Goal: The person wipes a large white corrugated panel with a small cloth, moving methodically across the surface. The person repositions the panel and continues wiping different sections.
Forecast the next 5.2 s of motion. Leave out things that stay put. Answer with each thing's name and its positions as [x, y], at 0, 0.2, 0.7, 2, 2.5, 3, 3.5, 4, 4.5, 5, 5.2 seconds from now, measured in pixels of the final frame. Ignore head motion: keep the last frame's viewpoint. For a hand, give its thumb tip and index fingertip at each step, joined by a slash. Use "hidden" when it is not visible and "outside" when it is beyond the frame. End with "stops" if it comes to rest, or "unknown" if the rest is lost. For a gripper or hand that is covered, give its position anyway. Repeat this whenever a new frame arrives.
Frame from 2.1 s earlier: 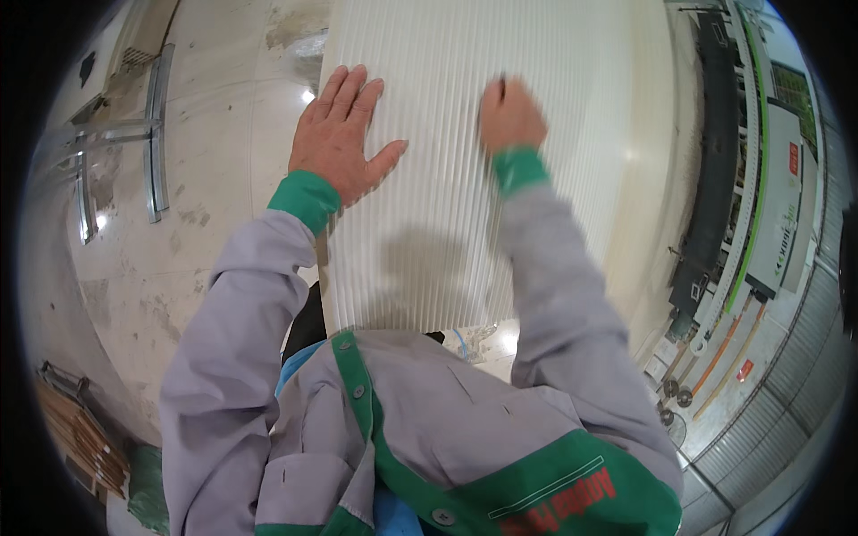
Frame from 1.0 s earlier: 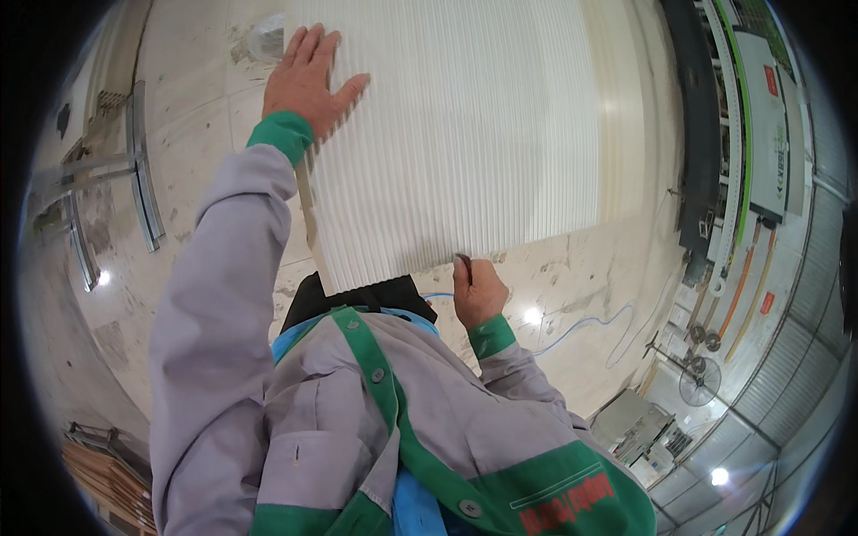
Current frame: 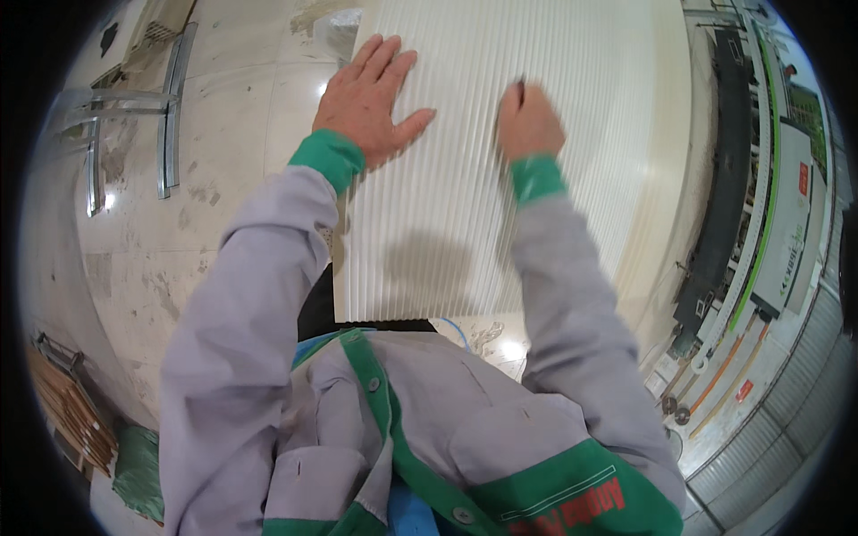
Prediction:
small folded dark brown sandpaper: [520, 91] [481, 291] [522, 52] [527, 16] [492, 225] [527, 29] outside [460, 324] [468, 291] [466, 303] [466, 307]
left hand: [423, 108]/[408, 52] [424, 108]/[408, 50] [421, 107]/[408, 52] [425, 110]/[411, 53] [424, 107]/[408, 51] [422, 123]/[407, 65] [417, 121]/[403, 62] [408, 122]/[340, 73] [408, 126]/[340, 72] [408, 135]/[346, 79] [409, 135]/[343, 79]
right hand: [512, 90]/[519, 103] [473, 284]/[480, 294] [520, 50]/[524, 60] [519, 14]/[527, 28] [484, 222]/[488, 231] [521, 25]/[525, 40] outside [452, 322]/[459, 327] [462, 285]/[468, 298] outside outside

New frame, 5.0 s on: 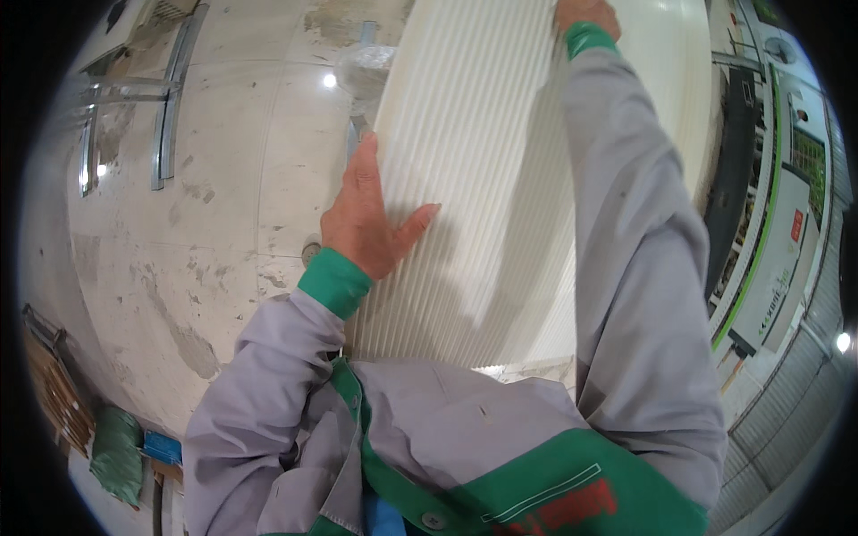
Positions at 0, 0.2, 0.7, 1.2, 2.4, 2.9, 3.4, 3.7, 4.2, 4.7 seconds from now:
small folded dark brown sandpaper: [459, 355] [458, 359] [455, 369] [526, 182] hidden [494, 251] [446, 379] [462, 332] [475, 295] [489, 253]
right hand: outside outside/[575, 3] [450, 366]/[452, 370] [519, 186]/[520, 192] outside [486, 250]/[489, 258] [438, 377]/[441, 383] [456, 326]/[461, 339] outside [479, 250]/[483, 263]

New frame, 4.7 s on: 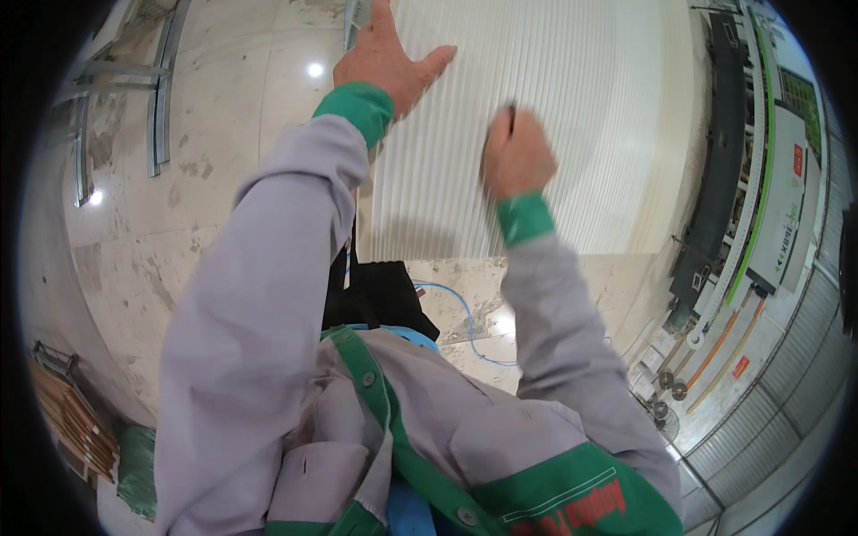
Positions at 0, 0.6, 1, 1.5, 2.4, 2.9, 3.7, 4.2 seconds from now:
small folded dark brown sandpaper: [512, 117] [481, 268] [503, 155] outside [498, 127] [478, 226] [435, 244] [441, 210]
left hand: [450, 49]/outside [444, 49]/outside [446, 54]/[380, 3] [448, 55]/[379, 5] [445, 55]/[378, 6] [470, 144]/[440, 107] [446, 251]/[426, 240] [447, 213]/[430, 220]
right hand: [501, 112]/[507, 132] [474, 268]/[477, 277] [493, 147]/[501, 165] outside outside [471, 223]/[477, 233] [545, 198]/[537, 190] [590, 84]/[604, 74]

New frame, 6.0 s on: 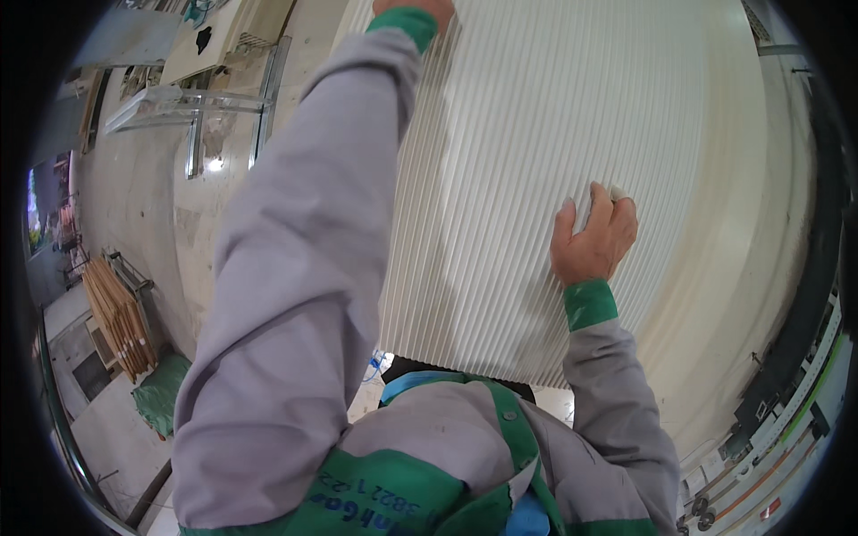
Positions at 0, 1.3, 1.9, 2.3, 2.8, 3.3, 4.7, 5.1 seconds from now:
small folded dark brown sandpaper: hidden [355, 326] [382, 151] [373, 222] [367, 298] [406, 72] [353, 316] [372, 208]
left hand: outside [360, 331]/[352, 334] [384, 158]/[374, 159] outside [366, 302]/[359, 307] [407, 81]/[396, 84] [356, 321]/[350, 323] [372, 214]/[364, 215]
right hand: [569, 203]/[597, 182] [572, 169]/[600, 149] [568, 187]/[594, 166] [565, 195]/[592, 173] [570, 177]/[594, 158] [568, 194]/[592, 173] [575, 171]/[598, 154] [572, 184]/[595, 164]

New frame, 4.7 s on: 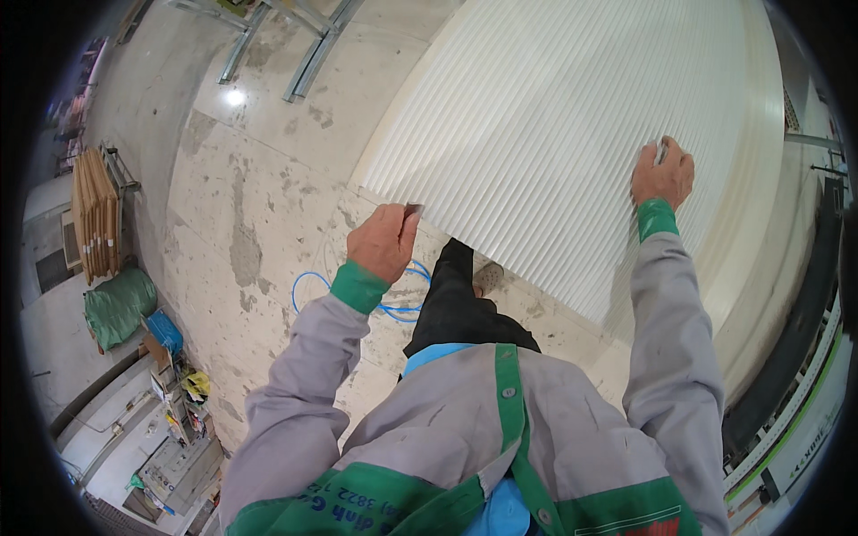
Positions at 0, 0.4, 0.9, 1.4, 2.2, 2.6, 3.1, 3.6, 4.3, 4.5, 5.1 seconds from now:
small folded dark brown sandpaper: [412, 212] [481, 105] [457, 146] [432, 190] [464, 139] [480, 115] [387, 240] [428, 163] [420, 174] [418, 178] [412, 187]
left hand: [413, 218]/[403, 220] [481, 110]/[470, 109] outside [434, 192]/[422, 193] outside [481, 119]/[466, 121] [393, 244]/[385, 245] [431, 169]/[417, 169] outside outside [415, 190]/[403, 194]
right hand: [652, 146]/[668, 141] [647, 156]/[666, 147] [643, 165]/[663, 154] [646, 152]/[664, 145] [642, 164]/[662, 151] [648, 154]/[667, 146] [651, 149]/[667, 142] [649, 151]/[666, 144] [644, 166]/[664, 153] [644, 164]/[665, 152] [644, 158]/[662, 148]

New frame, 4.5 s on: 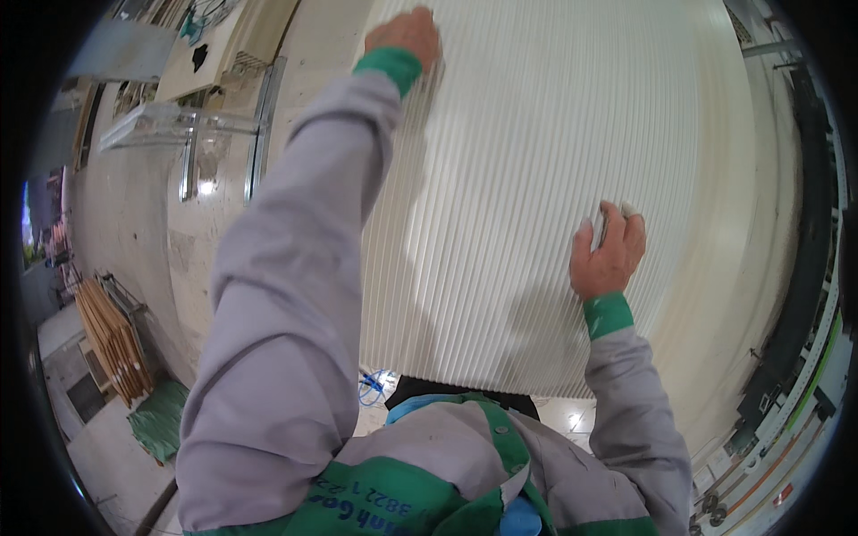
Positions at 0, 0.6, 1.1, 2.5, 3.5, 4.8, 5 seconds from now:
small folded dark brown sandpaper: [369, 327] [368, 335] hidden [381, 292] hidden [386, 304] [385, 363]
left hand: [429, 28]/[417, 31] [371, 336]/[363, 342] outside [385, 299]/[375, 302] [397, 226]/[388, 228] [388, 312]/[378, 315] [385, 368]/[377, 371]
right hand: [586, 227]/[608, 204] [585, 219]/[606, 198] [589, 230]/[607, 206] [589, 213]/[610, 193] [590, 218]/[609, 196] [592, 211]/[612, 191] [595, 204]/[613, 186]

